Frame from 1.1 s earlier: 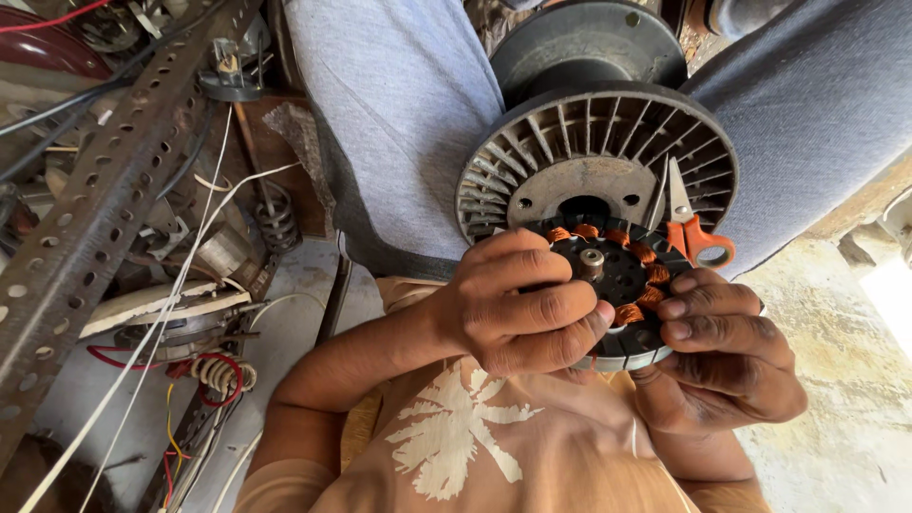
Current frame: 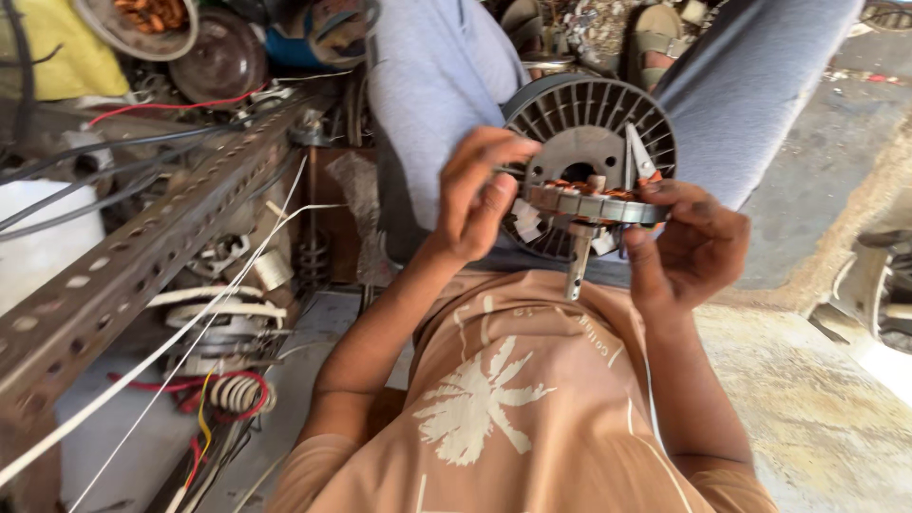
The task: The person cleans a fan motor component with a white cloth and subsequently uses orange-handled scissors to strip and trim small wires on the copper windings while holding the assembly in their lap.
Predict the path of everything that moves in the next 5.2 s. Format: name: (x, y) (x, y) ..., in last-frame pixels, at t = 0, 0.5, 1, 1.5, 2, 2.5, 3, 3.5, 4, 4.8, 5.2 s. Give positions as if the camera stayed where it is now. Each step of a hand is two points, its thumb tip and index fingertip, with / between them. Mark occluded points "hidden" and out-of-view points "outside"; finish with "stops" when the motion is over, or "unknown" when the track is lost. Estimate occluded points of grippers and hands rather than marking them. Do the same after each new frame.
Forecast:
small white insulation paper piece: hidden hidden (516, 233) (607, 310) (619, 316) (627, 325) (616, 311) (622, 325) (629, 335) (631, 299) (645, 239)
left hand: (524, 195)/(530, 166) (517, 225)/(523, 207) (514, 235)/(507, 230) (609, 315)/(601, 303) (625, 323)/(609, 316) (632, 335)/(614, 326) (624, 315)/(616, 297) (626, 325)/(616, 317) (635, 333)/(626, 330) (615, 296)/(611, 274) (617, 223)/(620, 170)
right hand: (630, 230)/(687, 213) (635, 241)/(672, 216) (679, 266)/(703, 238) (611, 317)/(615, 303) (632, 316)/(623, 308) (632, 322)/(625, 316) (626, 311)/(636, 306) (630, 332)/(650, 318) (641, 334)/(633, 322) (634, 298)/(647, 293) (645, 234)/(665, 243)

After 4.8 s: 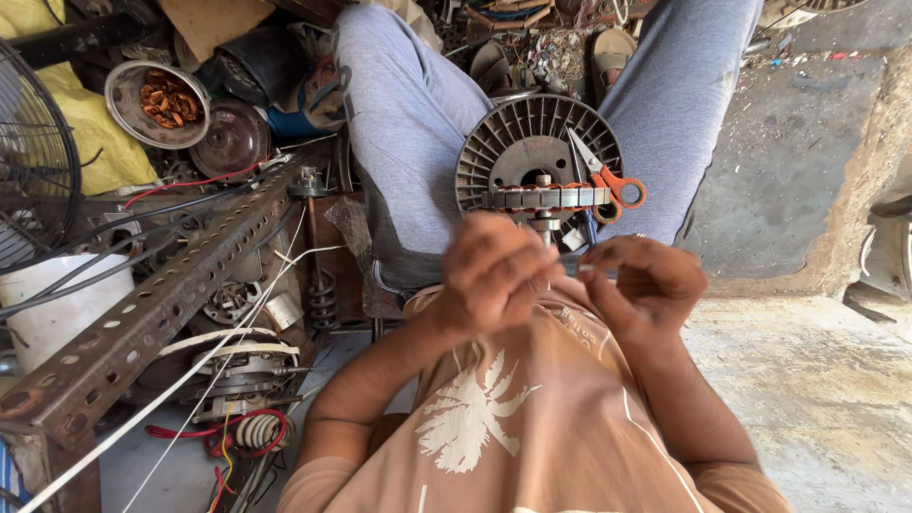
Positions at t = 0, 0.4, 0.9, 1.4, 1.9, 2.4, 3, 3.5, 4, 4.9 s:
fan motor stator with copper windings and shaft: (546, 198) (549, 187) (555, 188) (557, 187) (562, 184) (561, 182) (558, 186) stops
small white insulation paper piece: (586, 268) (590, 212) (576, 205) hidden hidden hidden hidden hidden hidden hidden
left hand: (564, 264)/(553, 242) (559, 201)/(550, 153) (554, 197)/(555, 159) (555, 196)/(556, 166) (561, 196)/(558, 171) (555, 192)/(555, 168) (557, 204)/(549, 163) (532, 202)/(541, 164) (534, 198)/(531, 167) (542, 200)/(537, 171)
right hand: (589, 267)/(598, 259) (591, 207)/(607, 211) (588, 199)/(589, 198) (585, 198)/(590, 193) (586, 202)/(592, 193) (576, 197)/(581, 187) (571, 193)/(602, 188) (543, 204)/(569, 207) (555, 207)/(572, 207) (556, 206)/(572, 210)

